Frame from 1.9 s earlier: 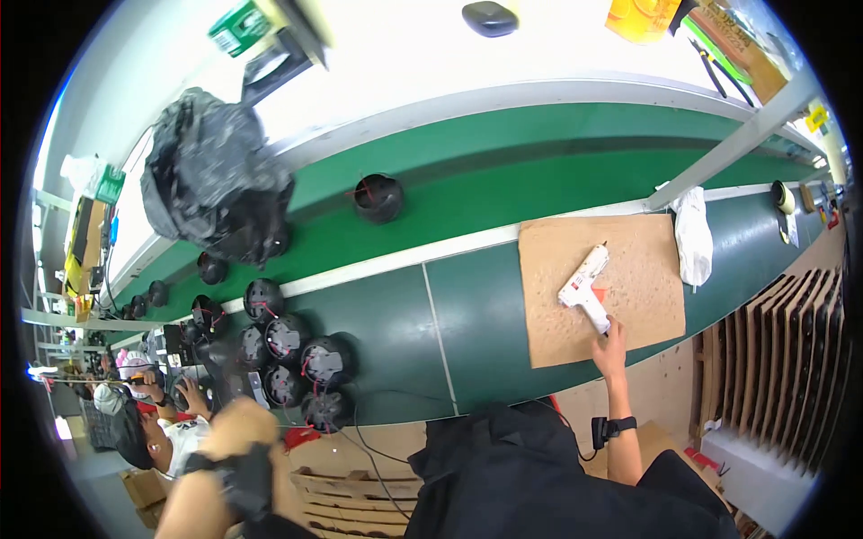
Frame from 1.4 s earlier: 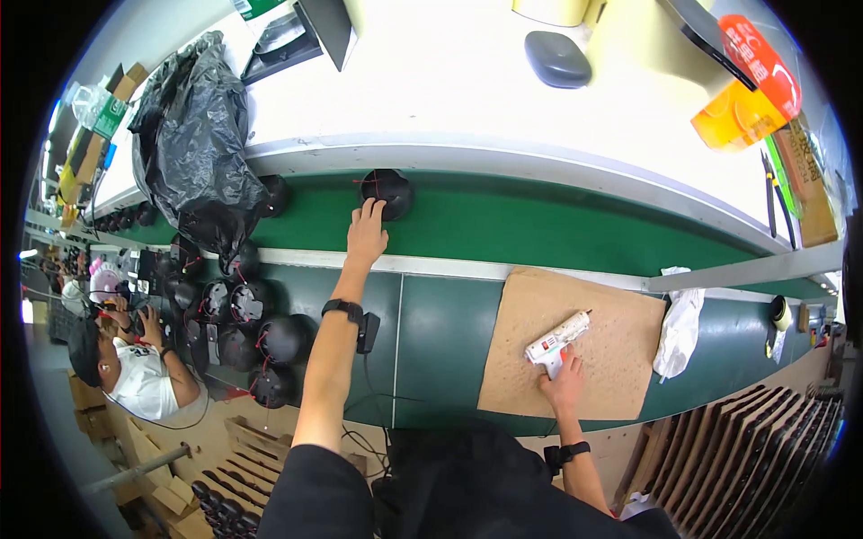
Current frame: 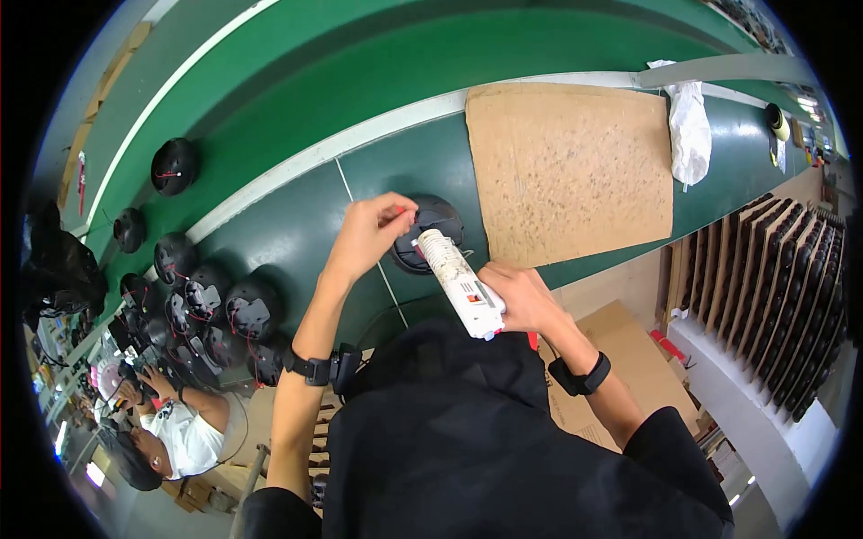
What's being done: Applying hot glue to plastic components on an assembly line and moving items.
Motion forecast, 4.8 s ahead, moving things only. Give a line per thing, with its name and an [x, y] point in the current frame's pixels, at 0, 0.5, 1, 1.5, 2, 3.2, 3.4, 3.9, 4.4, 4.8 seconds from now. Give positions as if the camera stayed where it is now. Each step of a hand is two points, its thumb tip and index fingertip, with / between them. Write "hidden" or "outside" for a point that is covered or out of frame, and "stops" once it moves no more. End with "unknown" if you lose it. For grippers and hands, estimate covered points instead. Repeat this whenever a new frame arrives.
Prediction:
white hot glue gun: [462, 286] [456, 286] [463, 279] [479, 273] [499, 275] [493, 276] [495, 274] [490, 256] [601, 202] [610, 230]
round black plastic housing with red wires: [427, 233] [424, 232] [423, 231] [419, 233] [414, 239] [408, 239] [408, 238] [412, 238] [450, 181] [450, 180]
round black plastic housing with red wires: [174, 166] [174, 166] [174, 166] [174, 166] [174, 166] [174, 166] [174, 166] [174, 166] [174, 166] [224, 124]
left hand: [409, 218]/[411, 211] [396, 212]/[399, 206] [394, 253]/[395, 250] [424, 259]/[426, 242] [409, 237]/[408, 227] [405, 285]/[409, 277] [409, 294]/[414, 287] [415, 285]/[387, 227] [447, 215]/[410, 166] [233, 154]/[216, 139]
right hand: [487, 312]/[486, 287] [487, 307]/[480, 285] [481, 302]/[487, 280] [491, 306]/[499, 278] [517, 305]/[519, 281] [518, 305]/[525, 280] [523, 303]/[518, 279] [517, 283]/[511, 266] [591, 252]/[582, 210] [598, 284]/[593, 239]

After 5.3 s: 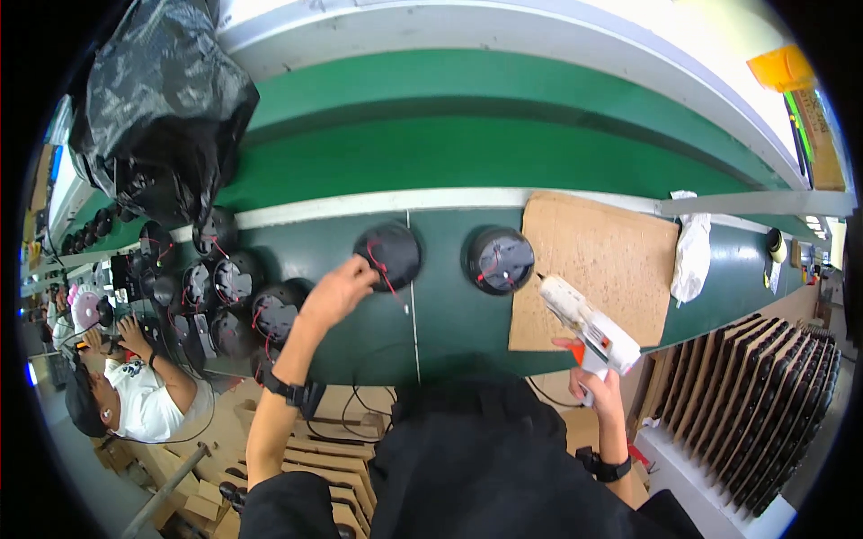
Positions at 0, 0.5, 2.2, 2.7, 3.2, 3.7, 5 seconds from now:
white hot glue gun: [591, 327] [506, 363] [453, 365] [460, 369] [462, 379] [455, 377] [474, 366]
round black plastic housing with red wires: [387, 257] [420, 334] [419, 329] [418, 327] [418, 328] [421, 325] [425, 321]
left hand: [367, 291]/[371, 278] [413, 328]/[402, 322] [395, 323]/[400, 319] [411, 361]/[401, 360] [406, 325]/[399, 327] [409, 318]/[406, 319] [395, 346]/[392, 336]
right hand: [579, 378]/[576, 334] [523, 400]/[513, 367] [483, 386]/[476, 364] [483, 393]/[478, 368] [492, 397]/[483, 375] [490, 392]/[481, 373] [504, 386]/[496, 366]

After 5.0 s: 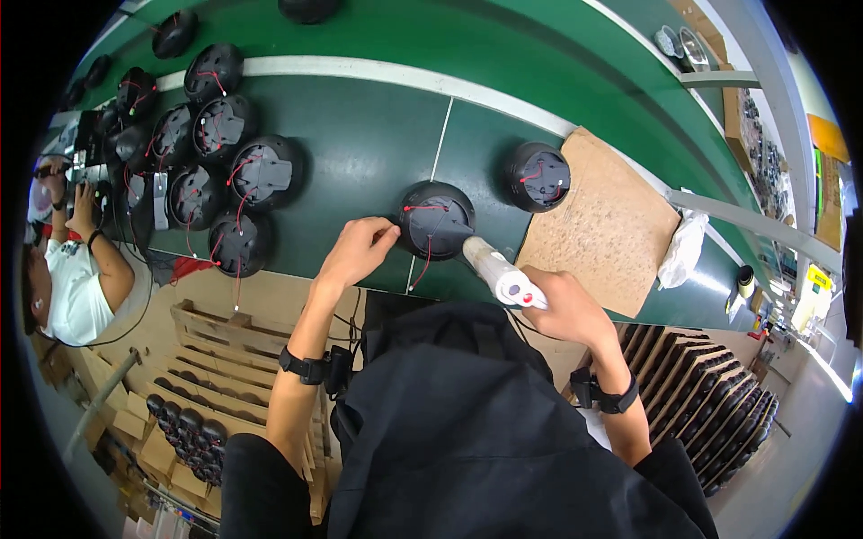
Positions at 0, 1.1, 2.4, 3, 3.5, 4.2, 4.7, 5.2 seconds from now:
white hot glue gun: [503, 275] [608, 216] hidden hidden hidden hidden hidden hidden
round black plastic housing with red wires: [538, 177] [540, 181] [226, 414] [233, 431] [234, 407] [224, 408] stops
round black plastic housing with red wires: [437, 220] [441, 227] [276, 454] [260, 444] stops
flattened printed cardboard box: hidden hidden [480, 443] [480, 443] [480, 443] [481, 442] [492, 442] [509, 420]
left hand: [396, 241]/[392, 230] [459, 255]/[404, 207] [271, 436]/[281, 446] [262, 422]/[280, 445] [320, 433]/[327, 438] [446, 481]/[449, 494] [450, 480]/[454, 489] [471, 461]/[478, 461]
right hand: [525, 307]/[518, 283] [537, 207]/[568, 151] [244, 411]/[202, 397] [244, 428]/[218, 426] [243, 406]/[219, 400] [235, 370]/[236, 365] [269, 395]/[268, 392] [283, 404]/[282, 399]

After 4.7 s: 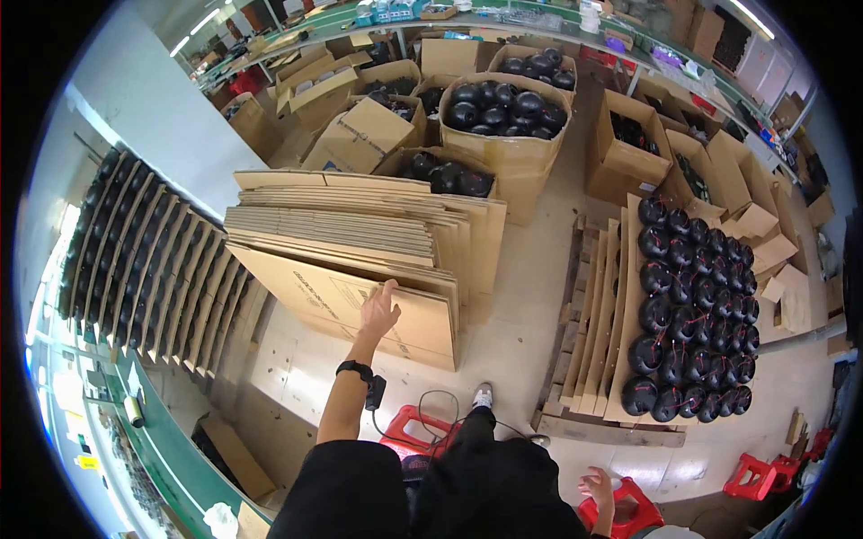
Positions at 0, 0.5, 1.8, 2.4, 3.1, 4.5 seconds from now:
flattened printed cardboard box: [351, 307] [333, 344] [465, 86] [710, 271] [685, 330] [699, 332]
left hand: [398, 314]/[393, 291] [365, 365]/[357, 355] unknown
right hand: [583, 481]/[587, 470] [574, 470]/[577, 461] [539, 299]/[497, 305] [696, 400]/[685, 395] [629, 435]/[622, 446] [603, 410]/[612, 437]

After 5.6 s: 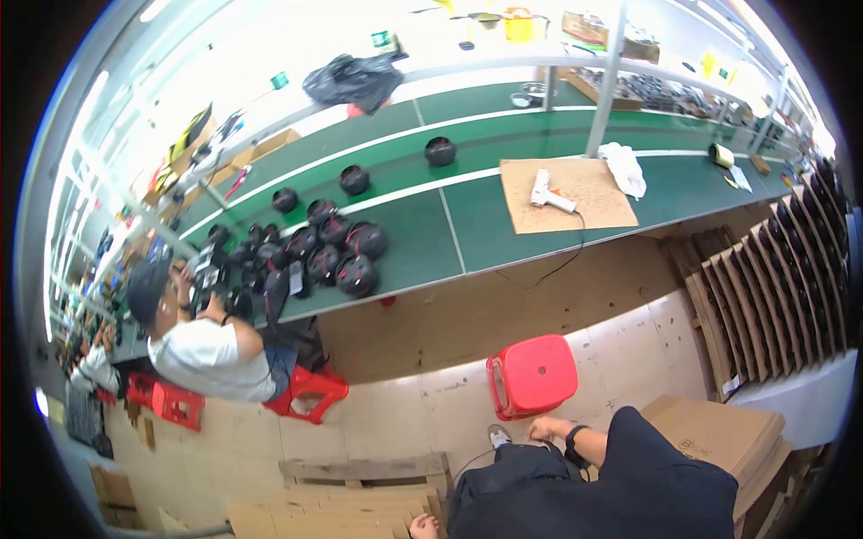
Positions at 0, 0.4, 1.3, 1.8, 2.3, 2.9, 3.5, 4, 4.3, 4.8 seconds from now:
white hot glue gun: [545, 193] [545, 193] [545, 193] [543, 194] [543, 191] [542, 193] [546, 188] [517, 184] [505, 189] [500, 192]
round black plastic housing with red wires: [440, 151] [440, 151] [440, 151] [440, 151] [440, 151] [463, 176] [486, 215] [488, 207] [489, 205] [489, 198]
left hand: [428, 514]/[423, 510] [401, 387]/[403, 383] [425, 284]/[412, 247] [440, 183]/[429, 190] [434, 173]/[429, 168] [450, 183]/[441, 174] [454, 215]/[452, 216] [484, 198]/[485, 199] stops
right hand: [531, 437]/[527, 440] [532, 396]/[527, 399] [535, 305]/[537, 295] [558, 231]/[560, 210] [555, 228]/[557, 213] [554, 226]/[555, 211] [551, 225]/[553, 216] [525, 227]/[528, 221] [512, 231]/[519, 225] [513, 235]/[515, 226]

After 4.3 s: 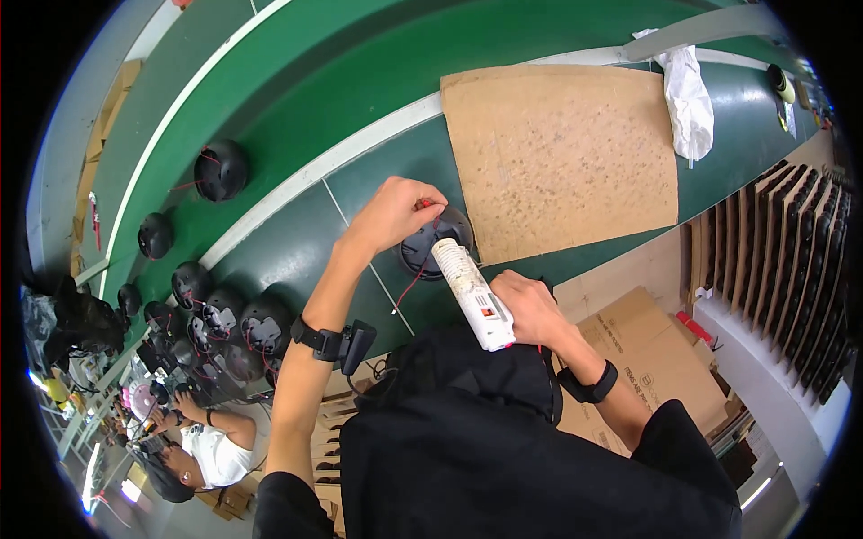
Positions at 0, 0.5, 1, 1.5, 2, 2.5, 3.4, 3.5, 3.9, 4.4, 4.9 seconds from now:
white hot glue gun: [473, 295] [462, 290] [470, 290] [472, 289] [465, 312] [456, 307] [473, 282] [483, 276] [564, 253] [495, 301] [432, 374]
round black plastic housing with red wires: [434, 241] [434, 241] [433, 240] [428, 241] [424, 240] [422, 239] [427, 239] [432, 232] [428, 203] stops
round black plastic housing with red wires: [221, 170] [221, 170] [221, 170] [221, 170] [221, 170] [221, 170] [221, 170] [221, 170] [272, 124] [352, 226] [408, 298]
left hand: [435, 208]/[438, 203] [428, 213]/[433, 207] [400, 246]/[406, 239] [394, 247]/[388, 233] [406, 249]/[405, 254] [402, 247]/[398, 256] [390, 249]/[401, 242] [392, 245]/[407, 241] [268, 153]/[245, 151] [332, 252]/[305, 229] [387, 324]/[389, 316]
right hand: [485, 319]/[497, 299] [486, 312]/[490, 294] [487, 313]/[498, 297] [492, 319]/[504, 300] [497, 335]/[503, 309] [493, 327]/[501, 308] [523, 306]/[521, 285] [530, 303]/[526, 282] [570, 299]/[564, 251] [530, 329]/[512, 293] [505, 374]/[475, 349]

